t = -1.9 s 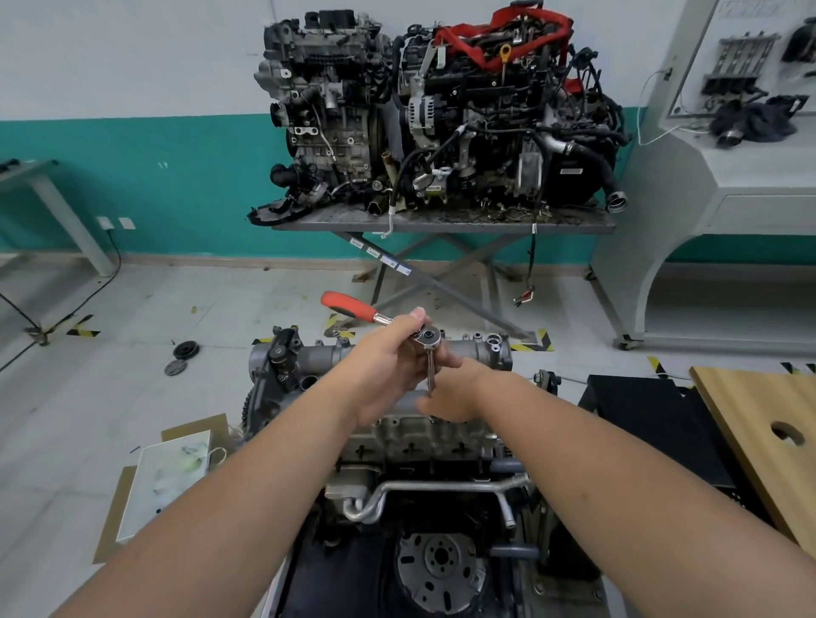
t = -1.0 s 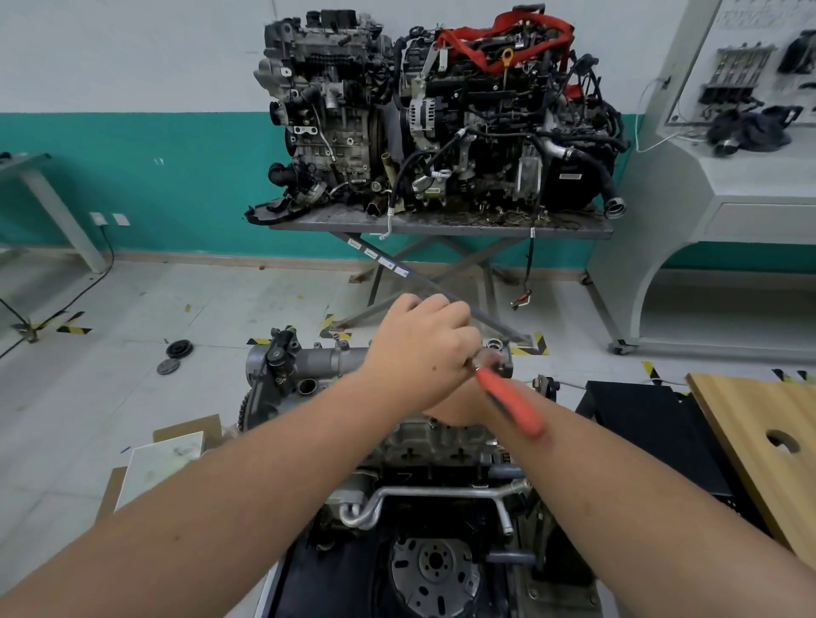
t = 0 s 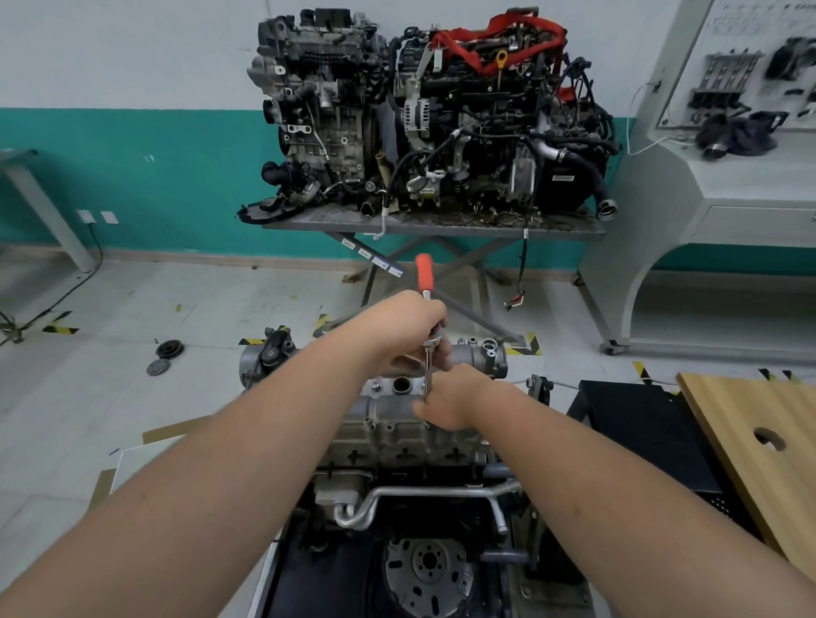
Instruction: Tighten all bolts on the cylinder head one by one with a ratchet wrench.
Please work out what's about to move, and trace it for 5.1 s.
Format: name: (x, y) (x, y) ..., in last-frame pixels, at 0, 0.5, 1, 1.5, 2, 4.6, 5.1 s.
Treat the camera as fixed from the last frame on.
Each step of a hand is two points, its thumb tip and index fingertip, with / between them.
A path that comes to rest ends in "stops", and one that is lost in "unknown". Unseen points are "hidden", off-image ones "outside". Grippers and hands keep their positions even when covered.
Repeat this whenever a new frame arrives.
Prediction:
red-handled ratchet wrench with extension: (426, 293) (413, 362) (406, 294) (429, 294) (444, 301) (410, 302) (470, 318)
left hand: (437, 319)/(444, 332) (425, 305)/(452, 308) (433, 302)/(438, 316) (447, 314)/(449, 325) (444, 321)/(451, 337) (431, 302)/(437, 327) (454, 321)/(439, 334)
right hand: (417, 401)/(435, 407) (426, 402)/(425, 407) (415, 400)/(440, 408) (414, 404)/(440, 407) (416, 404)/(437, 409) (418, 400)/(423, 381) (416, 402)/(426, 403)

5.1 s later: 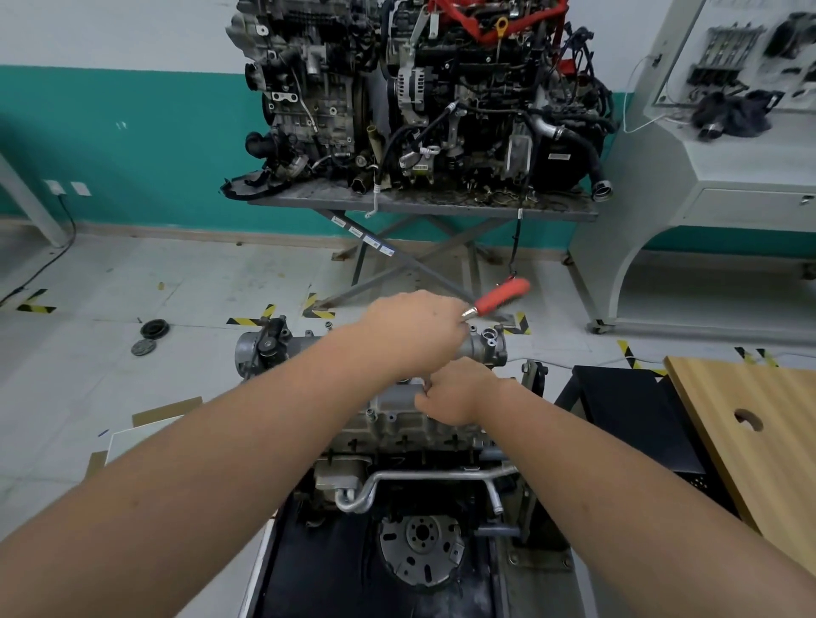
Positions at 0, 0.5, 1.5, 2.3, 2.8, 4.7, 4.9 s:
red-handled ratchet wrench with extension: (474, 311) (383, 315) (464, 359) (445, 301) (485, 371) (413, 295) (430, 299)
left hand: (461, 317)/(445, 329) (416, 293)/(447, 316) (482, 336)/(443, 338) (452, 325)/(456, 339) (482, 347)/(449, 347) (446, 309)/(447, 327) (450, 323)/(451, 347)
right hand: (418, 394)/(428, 394) (425, 398)/(436, 393) (424, 379)/(425, 364) (421, 397)/(443, 403) (500, 339)/(479, 334) (420, 394)/(429, 389) (417, 398)/(418, 375)

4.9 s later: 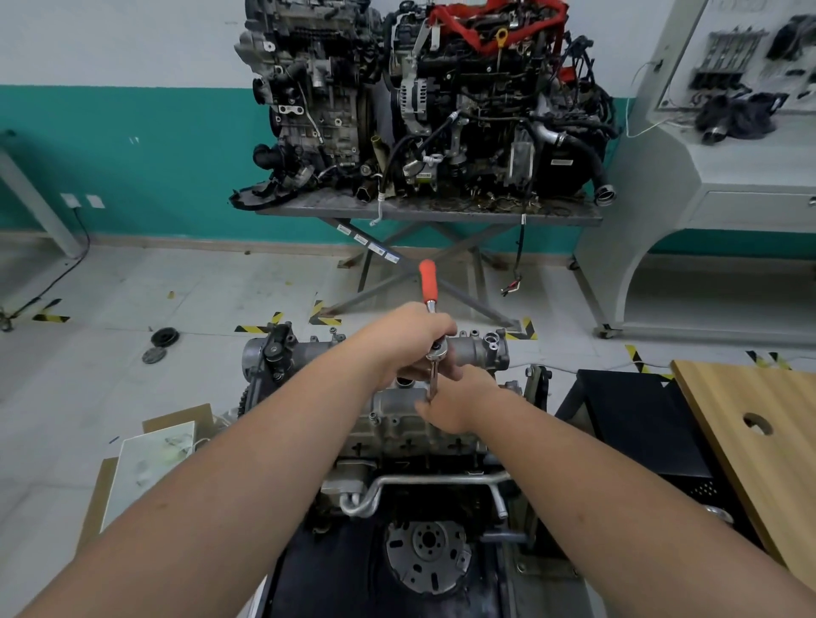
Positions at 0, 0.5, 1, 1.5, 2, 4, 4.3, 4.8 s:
red-handled ratchet wrench with extension: (431, 303) (498, 348) (387, 325) (449, 306) (501, 373) (416, 372) (431, 303) (485, 329)
left hand: (450, 327)/(451, 350) (486, 348)/(464, 348) (417, 298)/(459, 322) (444, 327)/(445, 344) (508, 360)/(462, 356) (430, 310)/(454, 306) (448, 305)/(454, 334) (473, 322)/(451, 332)
right hand: (420, 401)/(421, 379) (428, 352)/(433, 359) (437, 402)/(451, 401) (416, 405)/(440, 404) (403, 364)/(403, 359) (433, 398)/(430, 392) (414, 401)/(430, 400) (420, 396)/(433, 399)

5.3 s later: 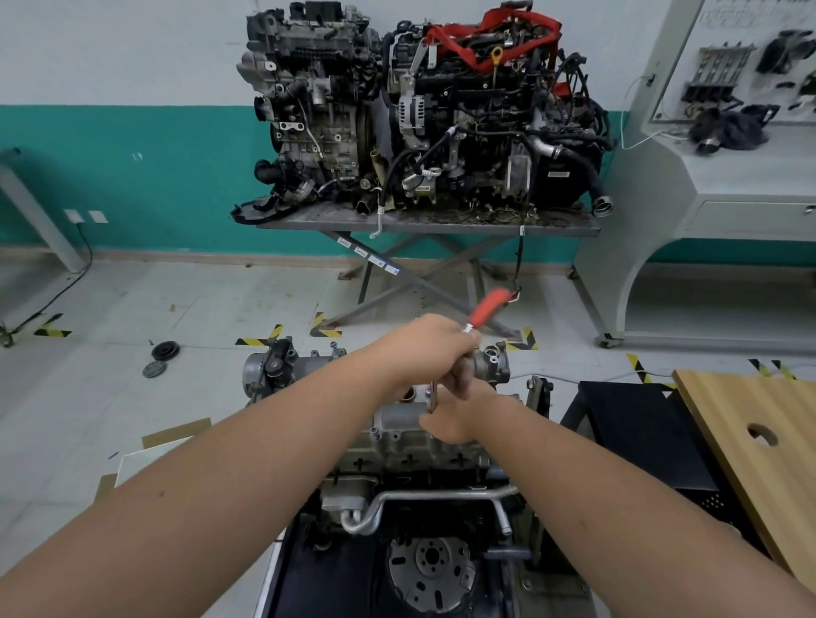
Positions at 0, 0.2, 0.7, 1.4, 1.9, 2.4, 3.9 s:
red-handled ratchet wrench with extension: (471, 327) (400, 316) (436, 316) (423, 316) (462, 323) (461, 391) (442, 389)
left hand: (475, 328)/(471, 353) (419, 315)/(430, 324) (457, 330)/(462, 337) (436, 339)/(441, 319) (457, 351)/(475, 341) (480, 368)/(453, 355) (436, 422)/(432, 423)
right hand: (424, 415)/(434, 416) (421, 408)/(437, 419) (422, 408)/(432, 412) (424, 409)/(436, 414) (425, 407)/(438, 412) (437, 403)/(419, 390) (418, 370)/(401, 345)

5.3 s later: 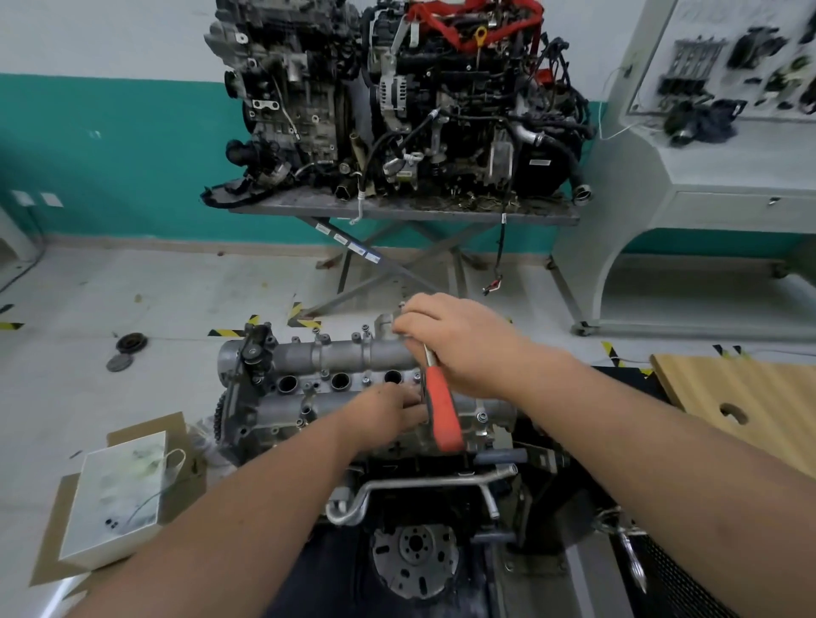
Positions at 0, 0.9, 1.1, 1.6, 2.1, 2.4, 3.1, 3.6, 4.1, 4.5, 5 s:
red-handled ratchet wrench with extension: (432, 367) (492, 332) (468, 354) (406, 368) (410, 293) (481, 319) (389, 358) (379, 307) (480, 348) (408, 356) (379, 313)
left hand: (430, 409)/(415, 422) (434, 407)/(415, 422) (434, 406)/(420, 421) (436, 407)/(422, 422) (434, 407)/(421, 420) (435, 407)/(419, 420) (437, 406)/(427, 407) (434, 405)/(422, 420) (437, 408)/(426, 417) (438, 408)/(428, 411) (437, 410)/(427, 420)
right hand: (419, 343)/(392, 324) (415, 345)/(420, 312) (424, 334)/(414, 296) (422, 342)/(422, 347) (395, 314)/(395, 319) (410, 332)/(415, 312) (404, 349)/(383, 302) (395, 310)/(406, 336) (418, 312)/(411, 292) (418, 337)/(413, 322) (386, 336)/(403, 354)

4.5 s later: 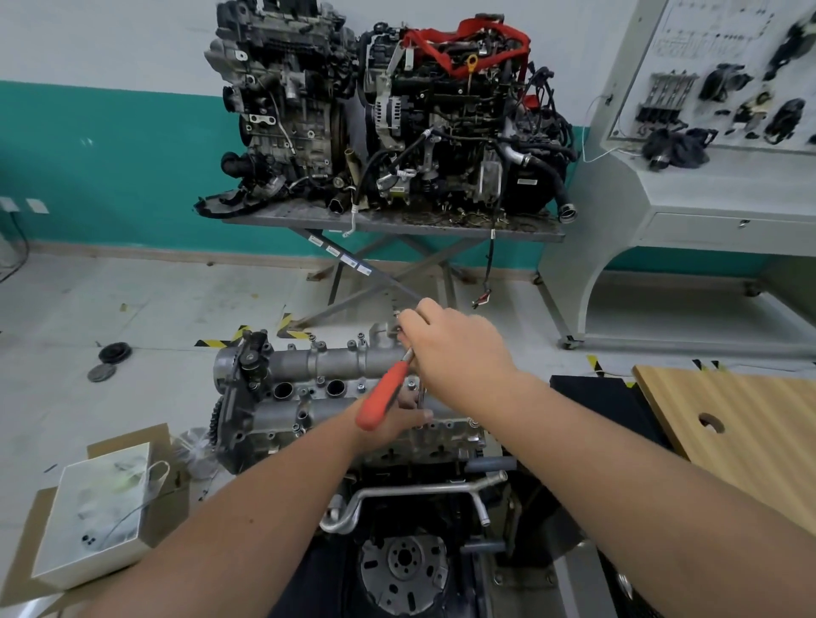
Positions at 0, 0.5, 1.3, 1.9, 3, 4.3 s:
red-handled ratchet wrench with extension: (404, 362) (377, 320) (412, 366) (379, 344) (467, 321) (419, 301)
right hand: (415, 343)/(410, 328) (385, 341)/(401, 359) (411, 336)/(404, 330) (403, 344)/(413, 363) (425, 326)/(415, 325) (406, 317)/(409, 324)

